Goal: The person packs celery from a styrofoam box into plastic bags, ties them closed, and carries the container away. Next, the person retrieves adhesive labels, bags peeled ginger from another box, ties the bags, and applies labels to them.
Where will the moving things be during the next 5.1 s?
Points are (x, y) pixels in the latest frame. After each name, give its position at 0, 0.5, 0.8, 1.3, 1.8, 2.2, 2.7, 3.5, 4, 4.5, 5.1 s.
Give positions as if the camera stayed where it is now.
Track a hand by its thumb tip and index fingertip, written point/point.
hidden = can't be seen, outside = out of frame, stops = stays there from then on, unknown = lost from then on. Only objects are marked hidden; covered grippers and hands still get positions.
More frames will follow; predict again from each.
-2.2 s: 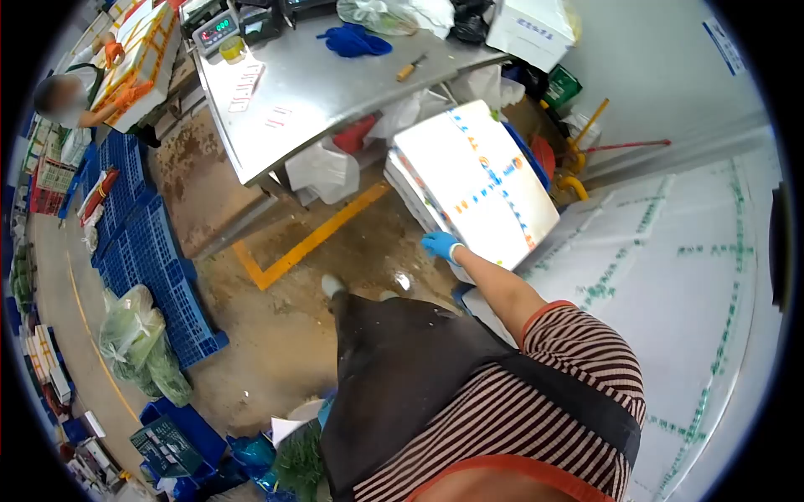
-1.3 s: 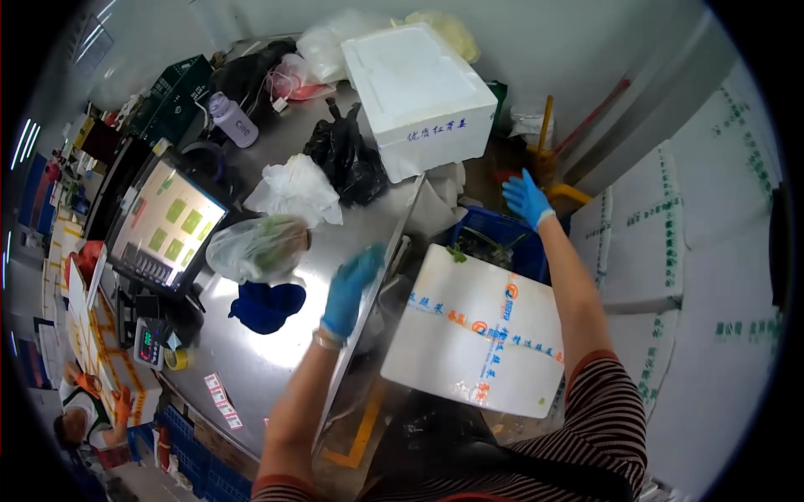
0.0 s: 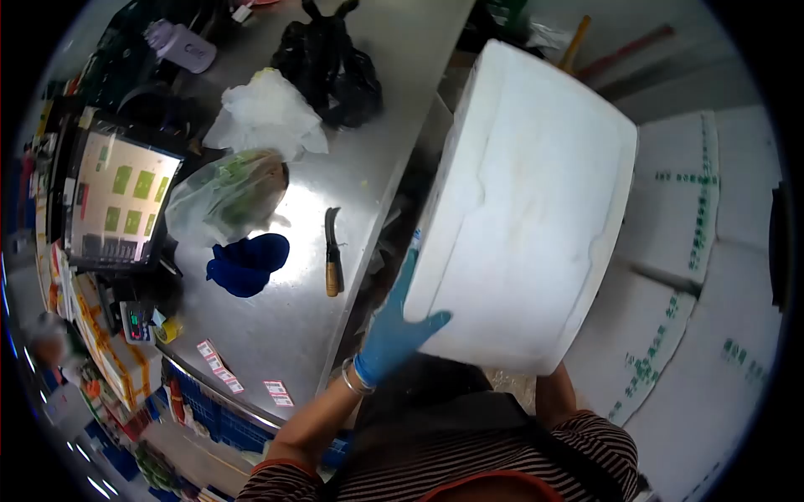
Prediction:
white styrofoam ginger box: (515, 213) (519, 310) (513, 306) (514, 315) (482, 307) (500, 293) stops
white styrofoam box lid: (525, 211) (530, 309) (570, 424) (555, 229) stops
clear plastic box liner: hidden hidden (479, 374) (479, 374) (479, 374) (479, 374) (485, 327) (491, 304) stops
translucent plastic bag: hidden hidden hidden hidden hidden hidden hidden (389, 241) (370, 379) (387, 417) (380, 451)
left hand: (453, 315)/(413, 253) (461, 383)/(449, 337) outside/(511, 478) (460, 353)/(437, 305) (431, 341)/(422, 335) (501, 410)/(492, 388) (485, 392)/(488, 390) (383, 412)/(384, 401) (366, 392)/(370, 389) (358, 431)/(351, 430) (344, 418)/(344, 394)
right hand: (549, 314)/(559, 305) (518, 359)/(518, 348) (508, 402)/(508, 389) (502, 383)/(488, 373) (499, 390)/(494, 381) (588, 298)/(585, 288) (573, 333)/(598, 320) (374, 264)/(375, 264) (380, 428)/(382, 423) (395, 434)/(391, 424) (384, 461)/(379, 445)

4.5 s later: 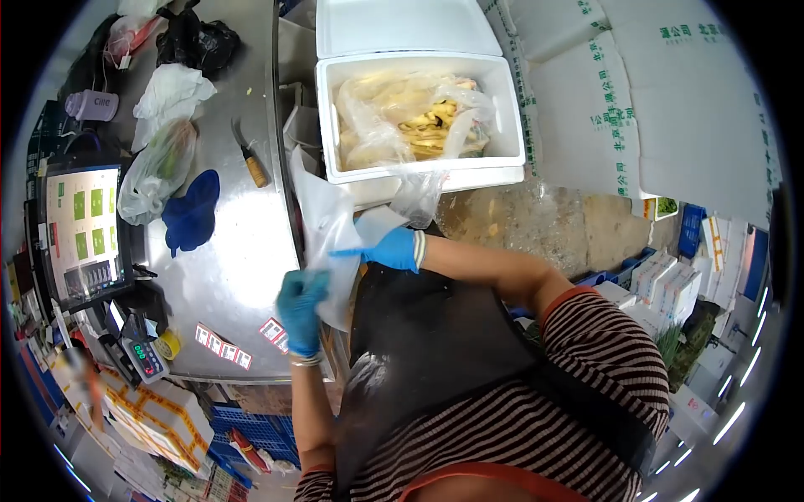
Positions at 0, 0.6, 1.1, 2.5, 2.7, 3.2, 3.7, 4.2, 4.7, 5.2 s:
clear plastic box liner: (412, 125) (412, 125) (435, 122) (412, 103) stops
translucent plastic bag: (329, 238) (333, 276) (332, 127) (293, 149) (235, 224) (257, 250) (243, 194) (251, 219) stops
ginger cluster: hidden hidden hidden hidden hidden (397, 94) (398, 107) (411, 47) (390, 84) (332, 146)
left hand: (314, 279)/(307, 282) (292, 268)/(273, 232) (412, 128)/(430, 114) (271, 162)/(293, 139) (178, 248)/(173, 234) (219, 279)/(222, 275) (219, 233)/(207, 235) (222, 204)/(180, 231) (278, 133)/(226, 132) (305, 175)/(264, 163)
right hand: (339, 245)/(337, 244) (306, 244)/(305, 241) (409, 76)/(391, 57) (427, 145)/(414, 119) (433, 155)/(412, 123) (404, 96)/(399, 83) (418, 115)/(400, 92) (400, 37)/(395, 50) (370, 57)/(366, 77) (309, 121)/(319, 128)

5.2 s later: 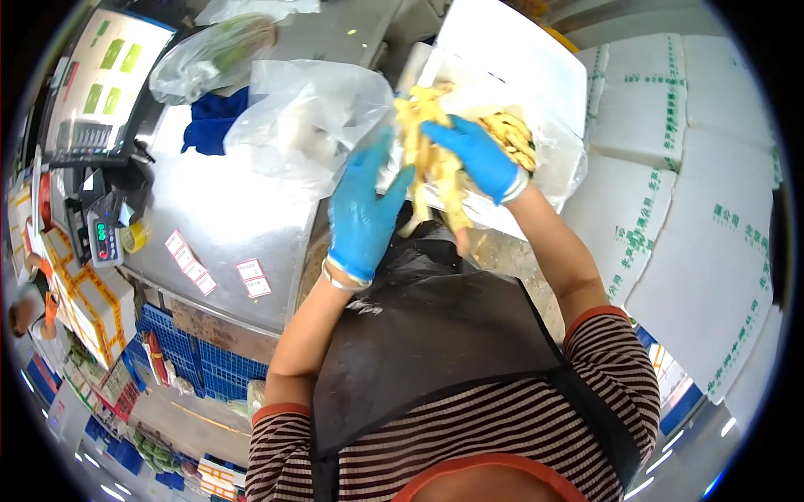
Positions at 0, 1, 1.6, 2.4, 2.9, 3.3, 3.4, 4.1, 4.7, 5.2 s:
clear plastic box liner: (509, 151) (509, 151) (509, 151) (478, 150) (482, 146) (462, 147) stops
ginger cluster: (431, 153) (300, 162) (300, 162) hidden hidden hidden hidden hidden hidden hidden
ginger cluster: hidden (494, 131) (504, 120) (266, 177) stops
pink-tipped ginger cluster: hidden hidden hidden hidden hidden hidden hidden (454, 157) (469, 163) (478, 161)
large ginger cluster: hidden hidden hidden hidden (503, 124) (487, 123) (483, 126) (483, 125) (492, 132) (498, 133)
left hand: (403, 172)/(369, 137) (274, 213)/(231, 200) (261, 224)/(255, 219) (282, 222)/(246, 211) (462, 141)/(446, 120) (431, 152)/(406, 134) (419, 146)/(398, 130) (439, 140)/(436, 127) (444, 165)/(447, 147) (457, 169)/(472, 142)
right hand: (433, 123)/(427, 128) (482, 148)/(505, 123) (496, 145)/(508, 114) (458, 162)/(453, 161) (590, 39)/(582, 26) (474, 143)/(484, 102) (481, 149)/(483, 107) (483, 144)/(495, 113) (491, 142)/(501, 124) (514, 134)/(509, 125)

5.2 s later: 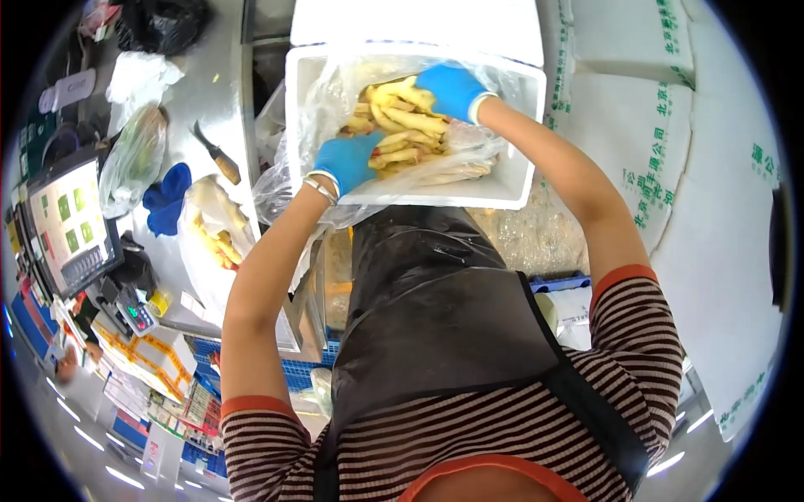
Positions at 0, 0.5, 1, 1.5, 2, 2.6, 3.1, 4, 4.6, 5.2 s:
translucent plastic bag: (214, 245) (214, 245) (214, 245) (214, 245) (207, 242) (178, 294) (156, 307) (147, 314) (155, 306) (158, 307)
pink-tipped ginger cluster: (396, 151) (300, 177) (215, 277) (202, 277) (202, 286) (195, 293) (164, 315) hidden hidden hidden
large ginger cluster: (408, 107) (415, 108) (312, 195) (184, 194) (156, 194) (156, 194) (156, 194) (182, 136) (224, 333) (187, 253)
left hand: (372, 171)/(381, 130) (299, 227)/(265, 179) (219, 288)/(222, 276) (201, 285)/(206, 276) (202, 298)/(206, 282) (188, 301)/(192, 286) (165, 328)/(161, 316) (165, 332)/(141, 355) (167, 314)/(159, 313) (167, 362)/(163, 342)
right hand: (434, 98)/(425, 88) (443, 110)/(437, 90) (344, 167)/(315, 118) (183, 177)/(186, 169) (200, 228)/(197, 217) (141, 292)/(151, 287) (117, 255)/(122, 252) (154, 134)/(167, 120) (182, 328)/(193, 323) (185, 285)/(189, 254)

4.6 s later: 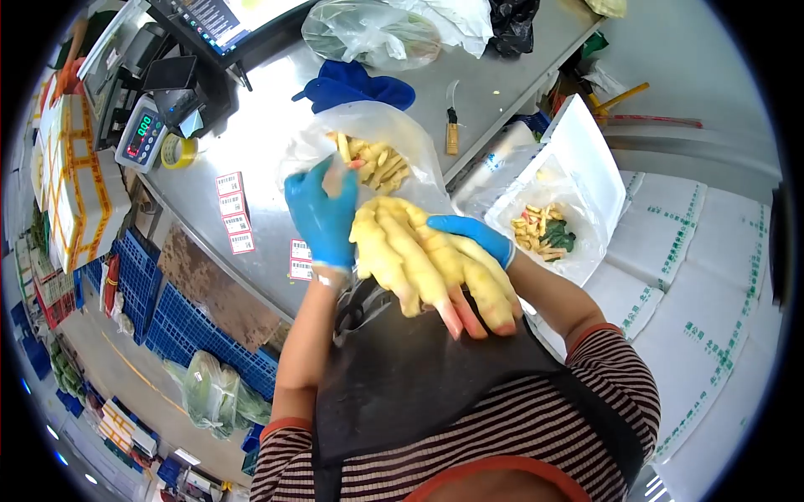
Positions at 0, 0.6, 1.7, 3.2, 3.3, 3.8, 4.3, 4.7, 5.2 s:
translucent plastic bag: (364, 161) (396, 169) (413, 164) (397, 164) (397, 164) (411, 160) (390, 171) (327, 249) (209, 408)
large ginger cluster: (430, 264) (366, 155) (366, 155) (366, 155) (366, 155) (366, 155) hidden hidden hidden
small ginger piece: hidden hidden hidden (536, 203) (536, 204) (591, 223) (400, 149) hidden hidden
left hand: (346, 181)/(323, 168) (299, 228)/(320, 201) (339, 210)/(340, 180) (338, 223)/(339, 194) (341, 221)/(340, 192) (359, 219)/(357, 188) (330, 221)/(330, 190) (205, 385)/(209, 356) (178, 466)/(171, 448)
right hand: (435, 222)/(410, 226) (441, 191)/(436, 171) (524, 205)/(525, 204) (540, 211)/(543, 216) (541, 212)/(544, 218) (583, 226)/(578, 216) (426, 166)/(414, 134) (413, 124)/(385, 86) (195, 381)/(190, 378)

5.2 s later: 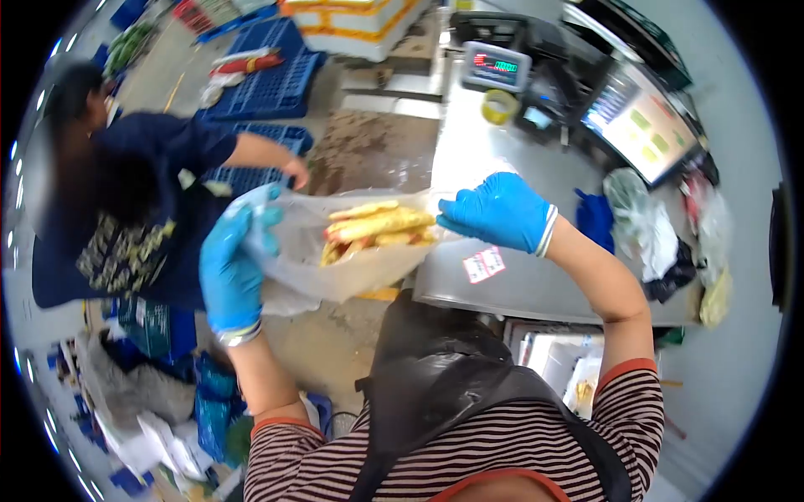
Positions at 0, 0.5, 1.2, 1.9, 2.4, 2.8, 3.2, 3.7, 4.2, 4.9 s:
translucent plastic bag: (358, 241) (354, 204) (356, 206) (356, 206) (357, 198) (349, 191) (359, 199) (365, 212) (363, 211) (358, 205)
large ginger cluster: hidden hidden hidden hidden (369, 200) (365, 208) (362, 221) (366, 249) (370, 234) hidden
left hand: (242, 212)/(266, 192) (303, 214)/(310, 207) (296, 208)/(285, 200) (324, 260)/(299, 251) (318, 210)/(321, 209) (313, 210)/(316, 204) (318, 216)/(321, 212) (325, 215)/(326, 212) (313, 206)/(317, 206) (304, 190)/(307, 188)
right hand: (459, 220)/(458, 212) (387, 200)/(389, 202) (483, 295)/(484, 277) (538, 264)/(533, 247) (363, 196)/(357, 203) (370, 189)/(368, 194) (373, 215)/(359, 224) (378, 243)/(363, 247) (379, 221)/(372, 226) (376, 209)/(379, 205)

